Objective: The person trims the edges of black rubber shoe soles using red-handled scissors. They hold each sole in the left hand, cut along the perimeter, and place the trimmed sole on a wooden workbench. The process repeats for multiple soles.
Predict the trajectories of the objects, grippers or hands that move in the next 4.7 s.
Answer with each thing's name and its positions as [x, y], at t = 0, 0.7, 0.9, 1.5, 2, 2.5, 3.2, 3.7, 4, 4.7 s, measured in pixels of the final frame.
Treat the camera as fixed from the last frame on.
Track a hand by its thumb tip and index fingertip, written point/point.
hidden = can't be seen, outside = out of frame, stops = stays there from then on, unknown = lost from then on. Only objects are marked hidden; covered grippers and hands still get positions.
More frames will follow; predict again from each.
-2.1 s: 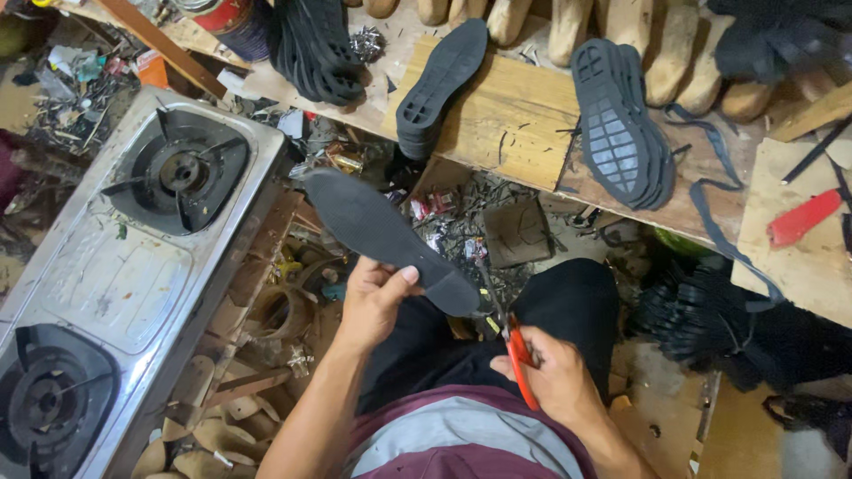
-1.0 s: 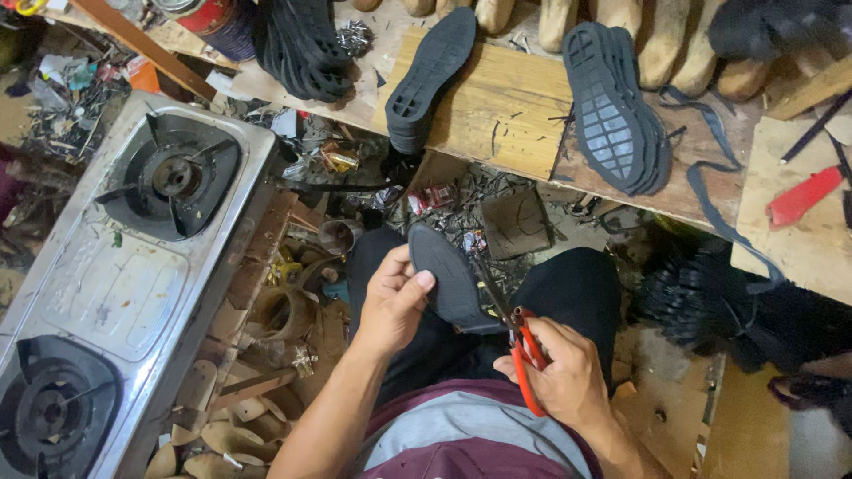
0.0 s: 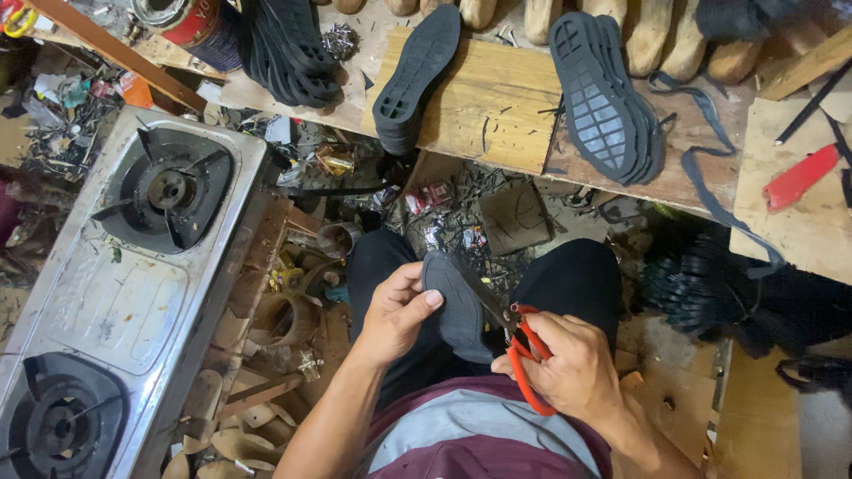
red-handled scissors: [513, 327] [520, 330] [529, 326] [522, 329] [524, 328] [529, 335] [532, 344] [530, 342] [534, 316] [521, 304]
black rubber shoe sole: [457, 303] [449, 303] [448, 296] [454, 302] [451, 299] [445, 296] [432, 305] [431, 308] [458, 327] [425, 247]
left hand: [436, 297]/[441, 271] [432, 298]/[441, 275] [431, 294]/[441, 274] [437, 298]/[449, 283] [435, 296]/[448, 279] [429, 296]/[440, 275] [405, 311]/[434, 280] [406, 308]/[431, 286] [452, 324]/[470, 304] [435, 273]/[424, 232]
right hand: [492, 366]/[520, 331] [506, 372]/[533, 340] [513, 366]/[538, 330] [507, 374]/[529, 327] [510, 372]/[532, 329] [519, 378]/[539, 339] [532, 390]/[552, 354] [532, 385]/[552, 351] [515, 358]/[526, 333] [497, 333]/[511, 309]

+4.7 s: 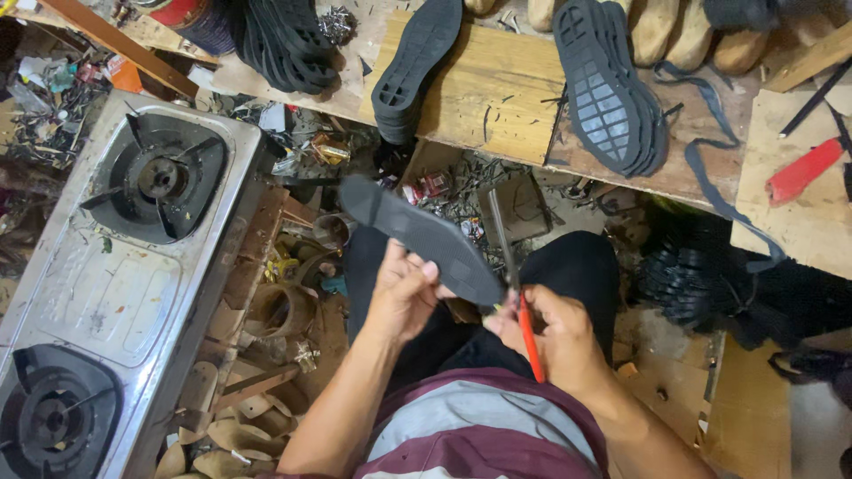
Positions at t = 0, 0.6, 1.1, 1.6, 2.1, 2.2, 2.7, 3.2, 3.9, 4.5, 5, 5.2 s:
red-handled scissors: [519, 298] [514, 318] [510, 319] [511, 320] [519, 326] [513, 329] [507, 312] [514, 322] [525, 308] [517, 303] [533, 316] [533, 319]
black rubber shoe sole: [423, 239] [404, 237] [409, 247] [411, 250] [448, 267] [439, 267] [447, 282] [441, 292] [398, 296] [425, 324] [416, 338] [413, 342]
left hand: [433, 266]/[423, 224] [407, 258]/[394, 218] [414, 270]/[401, 230] [419, 277]/[409, 238] [450, 310]/[453, 265] [407, 268]/[420, 237] [433, 287]/[434, 243] [431, 303]/[443, 259] [358, 233]/[420, 212] [416, 271]/[462, 316] [423, 283]/[456, 340] [430, 291]/[453, 349]
right hand: [495, 326]/[509, 302] [497, 358]/[520, 322] [495, 361]/[517, 317] [497, 358]/[519, 324] [499, 344]/[526, 339] [501, 347]/[520, 338] [489, 352]/[516, 317] [500, 371]/[528, 334] [510, 346]/[538, 324] [511, 344]/[538, 308] [530, 359]/[558, 310] [535, 362]/[555, 311]

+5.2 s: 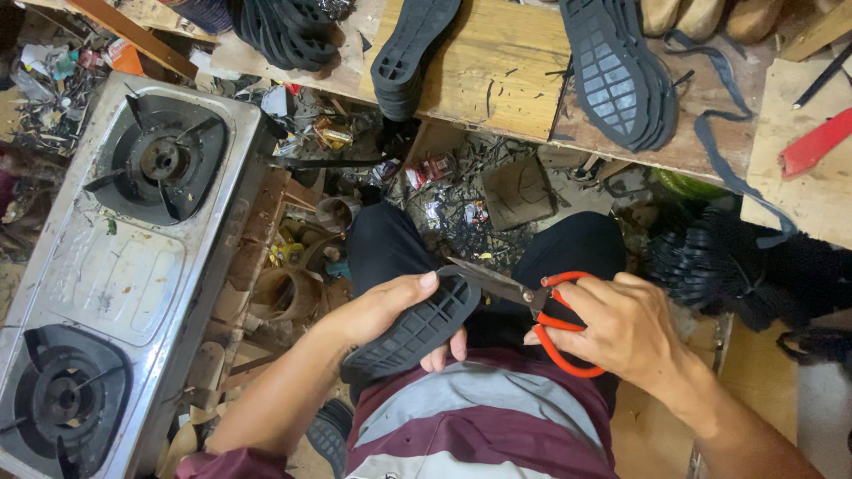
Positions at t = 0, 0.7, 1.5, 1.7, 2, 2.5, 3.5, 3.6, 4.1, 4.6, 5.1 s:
red-handled scissors: [537, 299] [548, 301] [498, 301] [504, 299] [502, 293] [537, 278] [521, 286] [520, 282] [518, 285] [518, 286] [529, 289]
black rubber shoe sole: [415, 323] [409, 332] [419, 23] [417, 23] [414, 22] [456, 228] [395, 224] [388, 224] [399, 236] [415, 246] [419, 255]
left hand: [431, 272]/[455, 330] [431, 272]/[447, 344] [416, 64]/[362, 39] [423, 64]/[371, 44] [416, 64]/[367, 52] [374, 173]/[405, 133] [409, 228]/[384, 186] [413, 232]/[386, 189] [413, 242]/[390, 201] [426, 255]/[412, 213] [431, 263]/[421, 221]
right hand: [538, 343]/[558, 292] [553, 340]/[574, 294] [497, 321]/[512, 304] [501, 315]/[516, 306] [500, 311]/[510, 302] [525, 296]/[517, 292] [505, 319]/[538, 289] [506, 317]/[539, 283] [508, 321]/[537, 291] [508, 324]/[539, 287] [514, 319]/[537, 302]

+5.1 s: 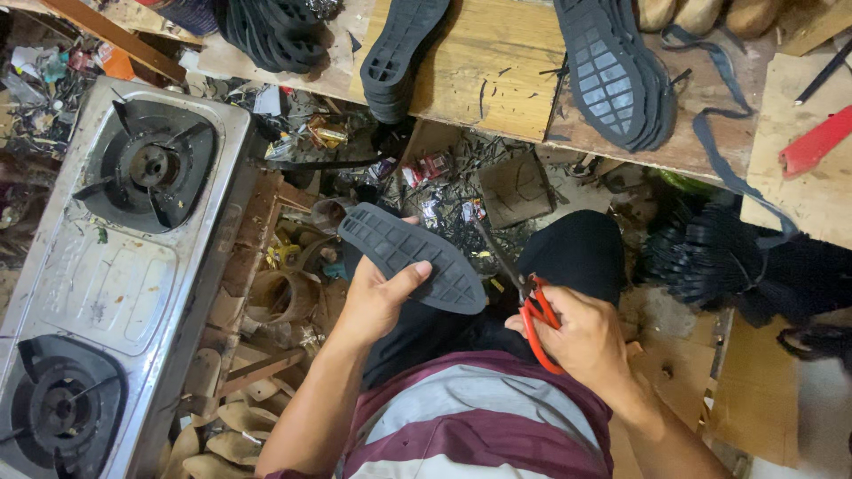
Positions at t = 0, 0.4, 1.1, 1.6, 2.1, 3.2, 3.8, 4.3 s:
red-handled scissors: [524, 293] [543, 291] [557, 269] [532, 284] [593, 203] [599, 161] [528, 211] [488, 260]
black rubber shoe sole: [413, 259] [446, 269] [421, 178] [400, 19] [406, 27] stops
black rubber shoe sole: [599, 64] [599, 64] [599, 64] [599, 64] [599, 64] [512, 226] [378, 227] [367, 174]
left hand: [425, 268]/[415, 225] [414, 254]/[420, 208] [387, 160]/[375, 131] [378, 75]/[370, 37] [404, 109]/[382, 65] [489, 241]/[497, 190] [411, 210]/[400, 171] [364, 184]/[357, 148]
right hand: [510, 323]/[532, 305] [517, 327]/[527, 312] [532, 289]/[533, 286] [509, 298]/[517, 301] [578, 215]/[603, 212] [541, 214]/[553, 188] [511, 248]/[511, 228] [479, 296]/[490, 271]

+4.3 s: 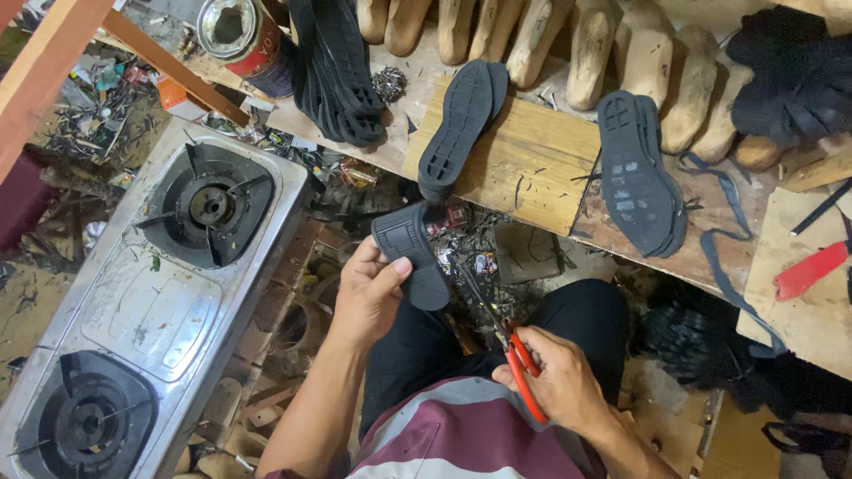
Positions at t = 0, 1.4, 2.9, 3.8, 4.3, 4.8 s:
red-handled scissors: [507, 338] [512, 352] [535, 377] [532, 339] [515, 322] [510, 330]
black rubber shoe sole: [411, 253] [428, 256] [467, 268] [475, 278] [458, 277] [457, 289]
left hand: [408, 261]/[404, 226] [423, 275]/[428, 247] [469, 283]/[471, 247] [463, 293]/[463, 256] [443, 284]/[440, 255] [443, 295]/[442, 267]
right hand: [496, 372]/[508, 348] [506, 381]/[503, 362] [506, 358]/[504, 349] [510, 373]/[511, 348] [491, 354]/[520, 320] [490, 362]/[520, 344]

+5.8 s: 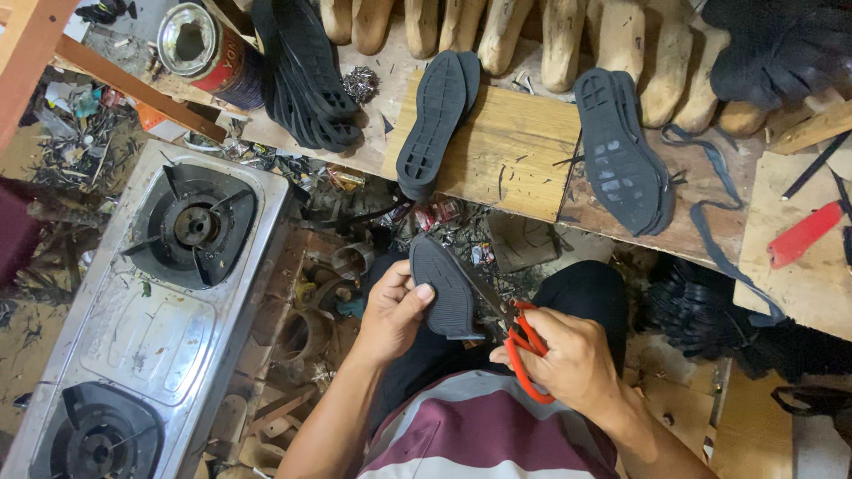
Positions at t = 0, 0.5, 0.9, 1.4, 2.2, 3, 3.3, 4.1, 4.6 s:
red-handled scissors: [510, 319] [508, 310] [520, 330] [522, 329] [545, 322] [528, 298] [505, 313] [500, 323] [503, 327]
black rubber shoe sole: [443, 289] [452, 301] [440, 306] [439, 303] [435, 321] [413, 260] [376, 245] [384, 259] [379, 259]
left hand: [426, 290]/[430, 268] [438, 302]/[445, 281] [427, 305]/[434, 287] [422, 301]/[431, 282] [420, 315]/[439, 297] [415, 285]/[401, 241] [382, 271]/[359, 231] [391, 283]/[370, 240] [388, 286]/[371, 248]
right hand: [493, 354]/[517, 326] [489, 346]/[514, 316] [510, 375]/[533, 341] [513, 371]/[531, 333] [535, 366]/[552, 336] [498, 325]/[506, 301] [489, 361]/[511, 312] [485, 371]/[509, 324] [493, 366]/[512, 336]

